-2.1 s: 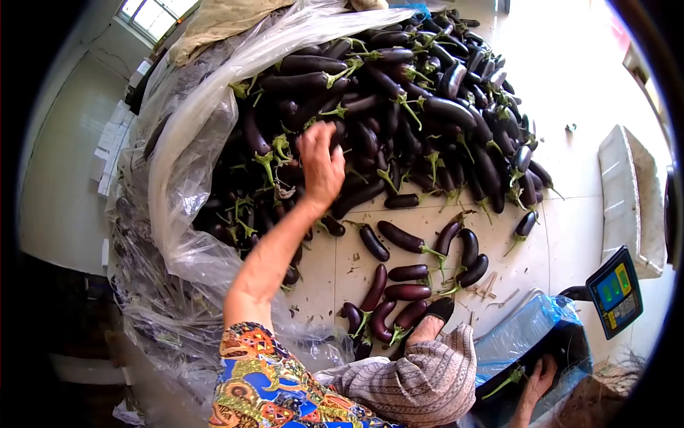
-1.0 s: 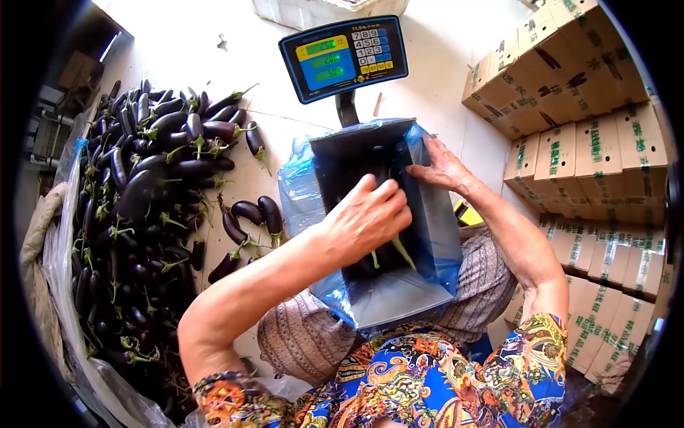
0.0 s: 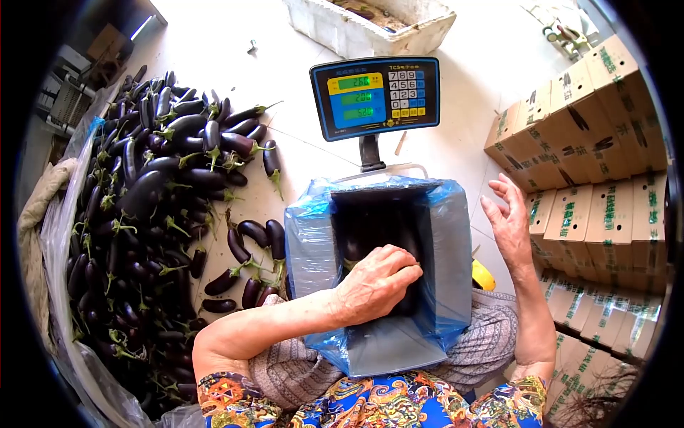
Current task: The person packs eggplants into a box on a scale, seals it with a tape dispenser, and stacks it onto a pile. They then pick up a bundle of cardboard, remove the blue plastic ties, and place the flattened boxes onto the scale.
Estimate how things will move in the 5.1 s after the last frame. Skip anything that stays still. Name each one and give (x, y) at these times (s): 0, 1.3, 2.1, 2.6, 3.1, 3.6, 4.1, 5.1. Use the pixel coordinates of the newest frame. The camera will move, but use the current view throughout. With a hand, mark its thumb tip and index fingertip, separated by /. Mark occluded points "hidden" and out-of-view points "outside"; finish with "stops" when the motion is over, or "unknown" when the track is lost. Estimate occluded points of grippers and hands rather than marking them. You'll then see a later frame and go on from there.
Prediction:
long dark purple eggplant: hidden hidden hidden (106, 332) (154, 319) (177, 319) stops
purple eggplant with green stem: hidden hidden hidden hidden hidden (165, 342) (165, 342) (194, 336)
left hand: (400, 284)/(418, 271) (251, 343)/(250, 338) (113, 300)/(99, 291) (105, 331)/(92, 322) (142, 347)/(138, 338) (215, 339)/(211, 336) (187, 355)/(175, 351) (206, 343)/(204, 335)
right hand: (484, 199)/(491, 184) (405, 285)/(400, 270) (412, 261)/(408, 255) (408, 260)/(407, 255) (385, 285)/(382, 280) (387, 285)/(385, 277) (385, 291)/(382, 283) (379, 293)/(379, 288)

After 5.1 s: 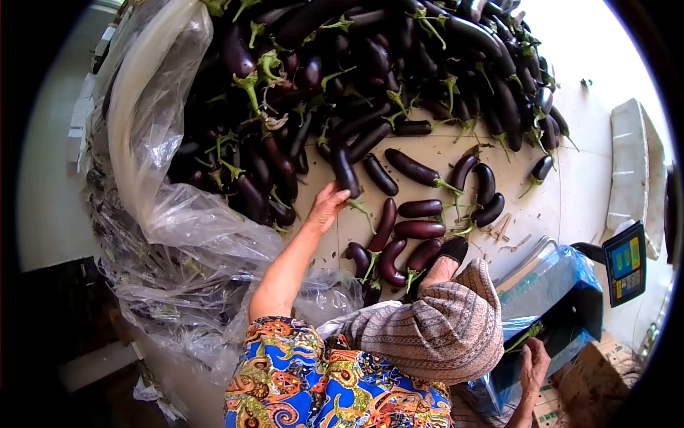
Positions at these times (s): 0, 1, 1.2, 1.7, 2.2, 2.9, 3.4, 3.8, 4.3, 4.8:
purple eggplant with green stem: (345, 172) (482, 220) (558, 364) (512, 377) (526, 382) (523, 369) (533, 356) (534, 349) (515, 348) (510, 341)
left hand: (347, 192)/(348, 181) (481, 261)/(490, 183) (534, 370)/(575, 344) (501, 384)/(519, 361) (518, 391)/(536, 362) (547, 344)/(558, 335) (540, 357)/(563, 326) (544, 345)/(562, 316) (521, 348)/(548, 316) (524, 340)/(544, 311)
right hand: (529, 347)/(528, 343) (526, 372)/(532, 364) (521, 382)/(526, 378) (522, 391)/(527, 390) (526, 391)/(532, 390) (540, 352)/(540, 350) (565, 341)/(548, 333) (522, 352)/(524, 344) (520, 358)/(521, 347) (513, 363)/(514, 358)

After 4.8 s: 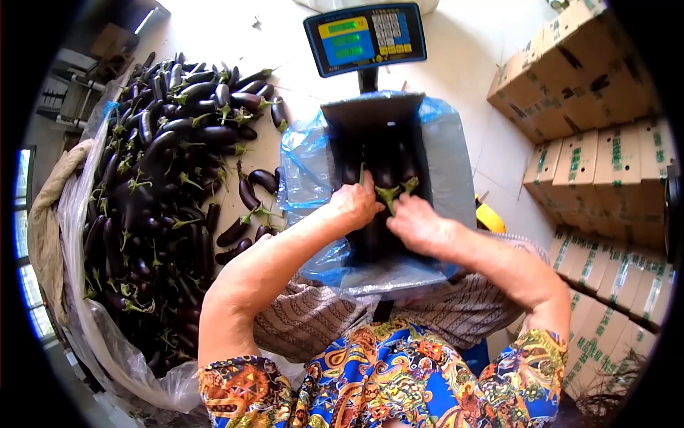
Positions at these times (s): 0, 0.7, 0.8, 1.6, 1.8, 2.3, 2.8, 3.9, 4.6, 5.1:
blue plastic liner bag: (376, 198) (376, 198) (376, 198) (376, 198) (376, 198) (380, 193) (375, 180) (390, 216) (385, 221) (380, 195)
left hand: (382, 207)/(363, 172) (300, 130)/(288, 105) (305, 129)/(286, 105) (305, 111)/(298, 101) (269, 91)/(280, 91) (278, 95)/(296, 103) (293, 84)/(298, 89) (375, 266)/(385, 260) (327, 287)/(325, 276) (399, 216)/(402, 210)
right hand: (402, 230)/(400, 225) (469, 107)/(464, 113) (468, 104)/(455, 123) (475, 87)/(467, 92) (499, 84)/(490, 94) (462, 90)/(447, 106) (443, 95)/(443, 96) (432, 255)/(427, 250) (464, 270)/(460, 271) (405, 230)/(388, 205)

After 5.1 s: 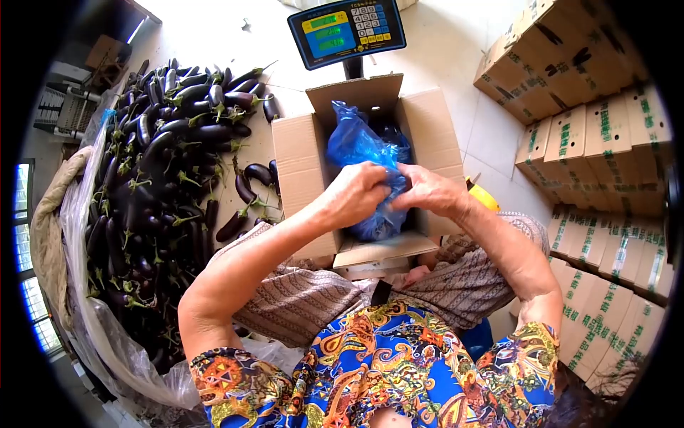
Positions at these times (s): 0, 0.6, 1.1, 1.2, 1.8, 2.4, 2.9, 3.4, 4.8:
blue plastic liner bag: (369, 177) (377, 181) (359, 168) (355, 165) (371, 162) (376, 167) (367, 169) (369, 164) (354, 174)
left hand: (384, 188)/(386, 183) (343, 165)/(352, 161) (400, 197)/(407, 189) (417, 185)/(422, 177) (382, 239)/(390, 230) (356, 160)/(366, 150) (376, 186)/(380, 182) (373, 218)/(375, 213) (375, 192)/(373, 144)
right hand: (390, 201)/(373, 180) (416, 188)/(407, 182) (365, 156)/(356, 155) (365, 163)/(359, 166) (366, 192)/(363, 185) (377, 200)/(377, 198) (374, 138)/(360, 123) (382, 178)/(370, 167) (388, 210)/(393, 190)

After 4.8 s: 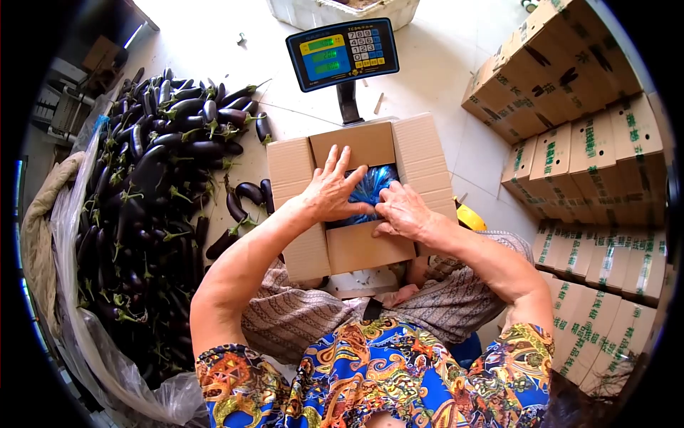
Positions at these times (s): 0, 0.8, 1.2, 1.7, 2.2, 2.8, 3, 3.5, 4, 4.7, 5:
cardboard box: (360, 197) (343, 202) (345, 201) (356, 179) stops
yellow tape dispenser: (469, 217) (469, 217) (469, 217) (469, 217) (469, 217) (469, 217) (459, 212) (464, 165) (436, 137) (458, 149) (414, 141)
left hand: (367, 214)/(365, 168) (357, 222)/(362, 168) (298, 143)/(288, 124) (366, 161)/(350, 129) (362, 148)/(362, 111) (367, 118)/(360, 112) (368, 115)/(360, 112) (361, 118)/(360, 113) (373, 120)/(372, 72) (403, 89)/(414, 118) (387, 120)/(389, 134)
right hand: (379, 232)/(384, 212) (377, 272)/(378, 203) (381, 257)/(381, 208) (368, 242)/(375, 190) (386, 251)/(371, 196) (467, 219)/(480, 202) (452, 229)/(468, 210) (463, 184)/(466, 158) (435, 169)/(438, 138) (458, 181)/(469, 143) (418, 172)/(424, 132)

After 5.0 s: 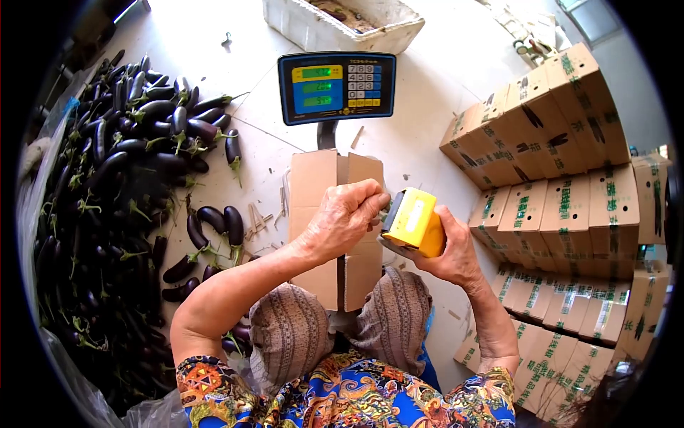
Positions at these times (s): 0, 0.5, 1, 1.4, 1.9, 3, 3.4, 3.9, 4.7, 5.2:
cardboard box: (337, 230) (337, 230) (337, 230) (337, 230) (318, 223) (336, 228) (336, 230) (342, 228) (336, 228) (342, 224)
yellow tape dispenser: (413, 223) (352, 228) (340, 225) (341, 224) (340, 226) (340, 225) (341, 227) (344, 224) (343, 222) (349, 226)
left hand: (387, 196)/(385, 207) (218, 203)/(223, 216) (240, 211)/(242, 222) (289, 216)/(287, 222) (289, 170)/(280, 153) (332, 174)/(323, 152) (328, 174)/(324, 150) (314, 264)/(325, 254) (299, 272)/(321, 261) (303, 207)/(310, 194)
right hand: (408, 250)/(421, 209) (380, 247)/(378, 211) (370, 242)/(365, 209) (367, 241)/(363, 209) (366, 243)/(363, 211) (369, 243)/(366, 209) (368, 242)/(363, 208) (369, 238)/(365, 205) (366, 239)/(363, 205) (374, 244)/(370, 208)

